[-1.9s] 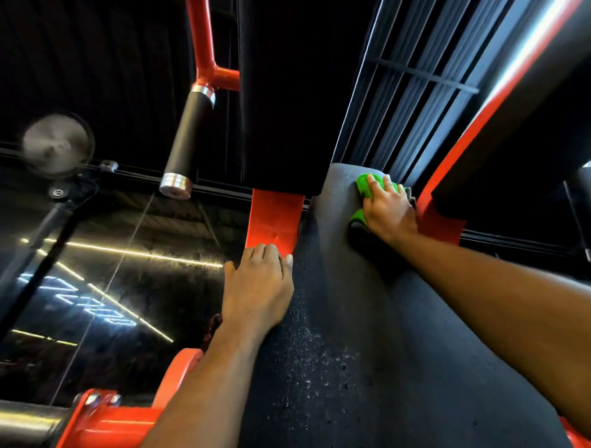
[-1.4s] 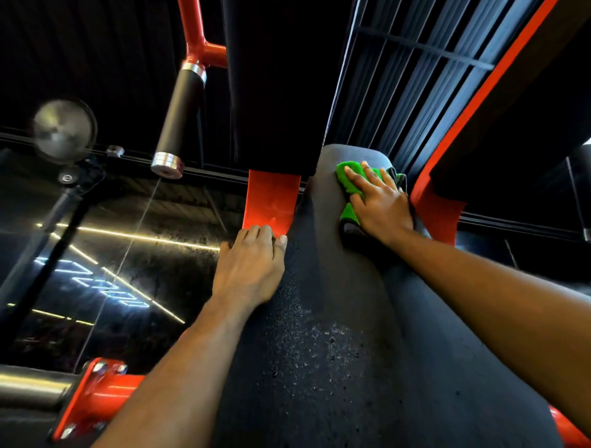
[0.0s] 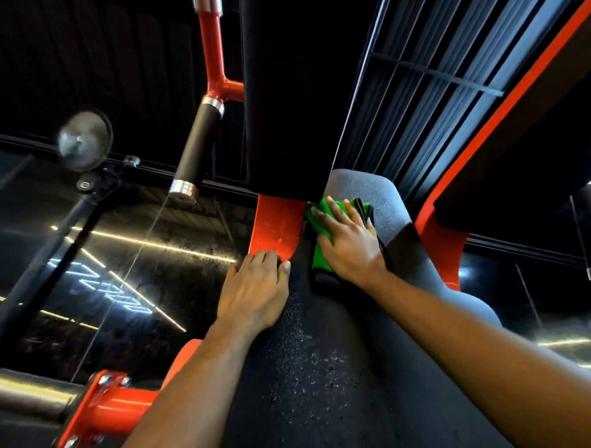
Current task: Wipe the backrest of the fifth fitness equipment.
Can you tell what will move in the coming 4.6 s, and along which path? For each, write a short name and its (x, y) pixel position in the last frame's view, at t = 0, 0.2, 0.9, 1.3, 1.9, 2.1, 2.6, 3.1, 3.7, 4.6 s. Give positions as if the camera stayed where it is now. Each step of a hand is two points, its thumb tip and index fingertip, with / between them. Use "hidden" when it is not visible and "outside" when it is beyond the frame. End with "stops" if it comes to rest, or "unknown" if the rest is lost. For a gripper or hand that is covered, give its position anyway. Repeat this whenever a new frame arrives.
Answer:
green and black microfiber cloth: (339, 237) (353, 268) (368, 221) (399, 278) (419, 298) (422, 290) (463, 350) (456, 312) (487, 372) (456, 381)
left hand: (284, 260)/(279, 268) (287, 258)/(280, 269) (288, 263)/(276, 270) (292, 264)/(276, 269) (292, 269)/(275, 272) (292, 269)/(274, 271) (295, 268)/(274, 270) (297, 278)/(272, 265) (392, 329)/(382, 295) (376, 317)/(378, 289)
right hand: (319, 232)/(316, 208) (327, 264)/(327, 231) (358, 218)/(361, 192) (388, 271)/(398, 241) (409, 280)/(416, 250) (416, 274)/(423, 244) (448, 337)/(460, 302) (455, 290)/(461, 267) (474, 363)/(484, 326) (434, 368)/(433, 323)

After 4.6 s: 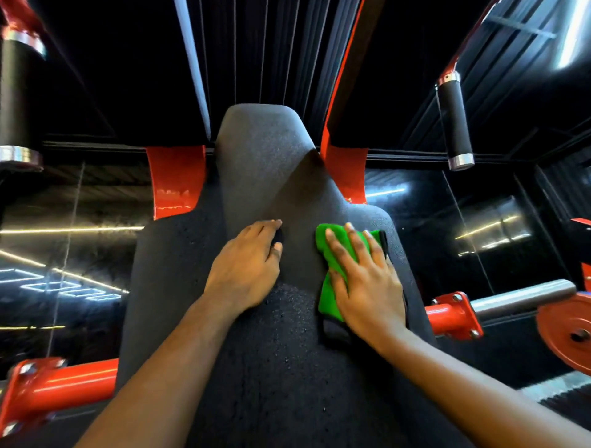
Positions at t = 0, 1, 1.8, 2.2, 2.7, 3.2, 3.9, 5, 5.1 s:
green and black microfiber cloth: (351, 277) (260, 274) (194, 227) (190, 228) (160, 280) (180, 246) (185, 315) (164, 355) (151, 394)
left hand: (277, 242)/(280, 218) (275, 263)/(252, 242) (175, 206)/(183, 177) (245, 241)/(220, 199) (200, 303)/(193, 255) (216, 259)/(212, 216) (228, 319)/(219, 270) (206, 379)/(194, 317) (191, 423)/(181, 354)
right hand: (334, 272)/(331, 235) (286, 205)/(271, 189) (304, 236)/(311, 210) stops

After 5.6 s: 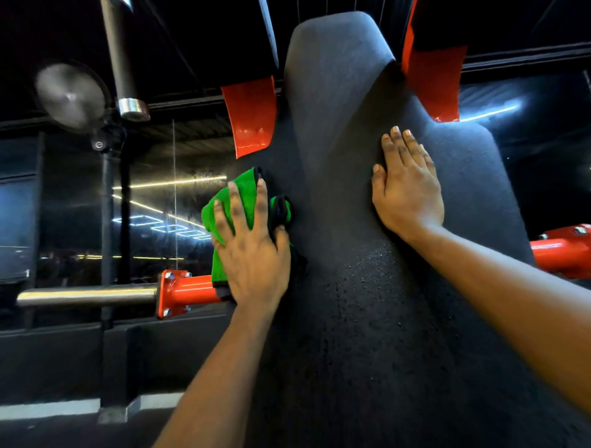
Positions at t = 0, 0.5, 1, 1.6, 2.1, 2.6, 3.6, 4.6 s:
green and black microfiber cloth: (248, 229) (271, 297) (316, 228) (319, 272) (351, 237) (335, 290) (424, 293) (533, 397)
left hand: (278, 233)/(260, 189) (307, 310)/(288, 246) (299, 180)/(310, 165) (251, 227)/(261, 200) (262, 234)/(259, 201) (262, 235)/(256, 201) (280, 241)/(273, 205) (344, 266)/(338, 225)
right hand: (381, 166)/(391, 136) (386, 169)/(388, 136) (360, 193)/(341, 174) (274, 267)/(285, 223) (342, 235)/(331, 191) (313, 287)/(311, 240) (415, 296)/(407, 241) (508, 381)/(531, 330)

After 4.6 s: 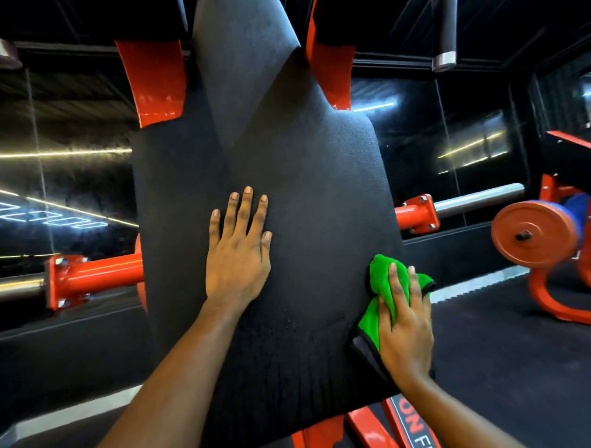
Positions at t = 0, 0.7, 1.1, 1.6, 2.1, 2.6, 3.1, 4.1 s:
green and black microfiber cloth: (392, 309) (391, 319) (389, 298) (370, 332) (336, 291) (313, 393) (277, 345) outside
left hand: (262, 232)/(256, 196) (265, 241)/(256, 206) (265, 246)/(254, 211) (266, 248)/(256, 213) (211, 269)/(211, 232) (202, 274)/(212, 237) (190, 281)/(201, 242) (94, 351)/(131, 306)
right hand: (379, 303)/(392, 266) (380, 323)/(388, 285) (376, 281)/(384, 247) (358, 340)/(358, 297) (319, 288)/(323, 247) (295, 403)/(293, 347) (258, 369)/(254, 317) outside/(179, 421)

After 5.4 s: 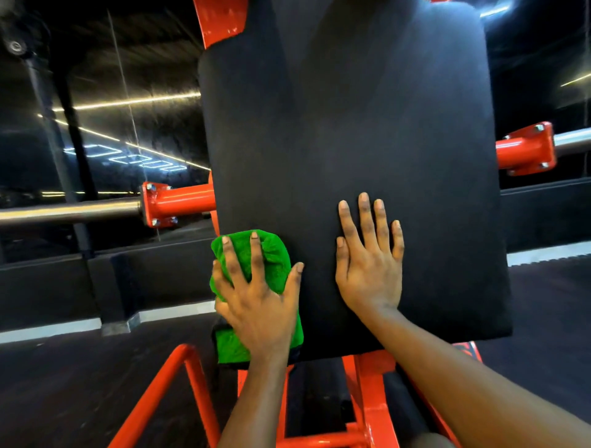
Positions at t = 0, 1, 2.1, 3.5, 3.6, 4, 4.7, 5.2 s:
green and black microfiber cloth: (255, 294) (286, 369) (300, 299) (299, 324) (302, 323) (423, 302) (378, 322) (465, 304)
left hand: (297, 266)/(255, 241) (312, 344)/(287, 312) (330, 266)/(310, 256) (248, 281)/(255, 245) (244, 282)/(253, 244) (261, 280)/(254, 246) (269, 280)/(252, 248) (323, 273)/(313, 238)
right hand: (345, 240)/(353, 204) (348, 242)/(354, 207) (404, 253)/(398, 234) (264, 316)/(284, 280) (272, 319)/(287, 280) (411, 292)/(430, 260) (347, 321)/(356, 282) (448, 292)/(485, 263)

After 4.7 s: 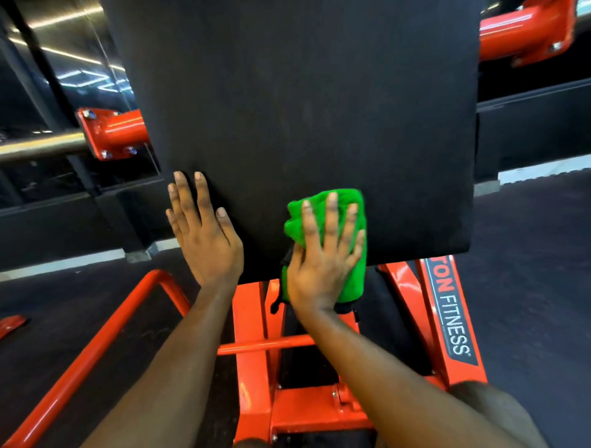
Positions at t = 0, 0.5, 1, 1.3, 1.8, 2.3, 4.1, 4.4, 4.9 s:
green and black microfiber cloth: (327, 245) (417, 223) (444, 235) (401, 255) (378, 271) (356, 286) (245, 312) (329, 305) (471, 254)
left hand: (216, 209)/(191, 177) (272, 199)/(256, 163) (272, 199)/(256, 162) (276, 198)/(260, 162) (278, 214)/(263, 171) (278, 214)/(262, 172) (203, 260)/(214, 200) (261, 249)/(266, 195) (386, 219)/(371, 139)
right hand: (297, 245)/(305, 206) (401, 212)/(443, 180) (443, 216)/(483, 202) (387, 239)/(428, 233) unknown

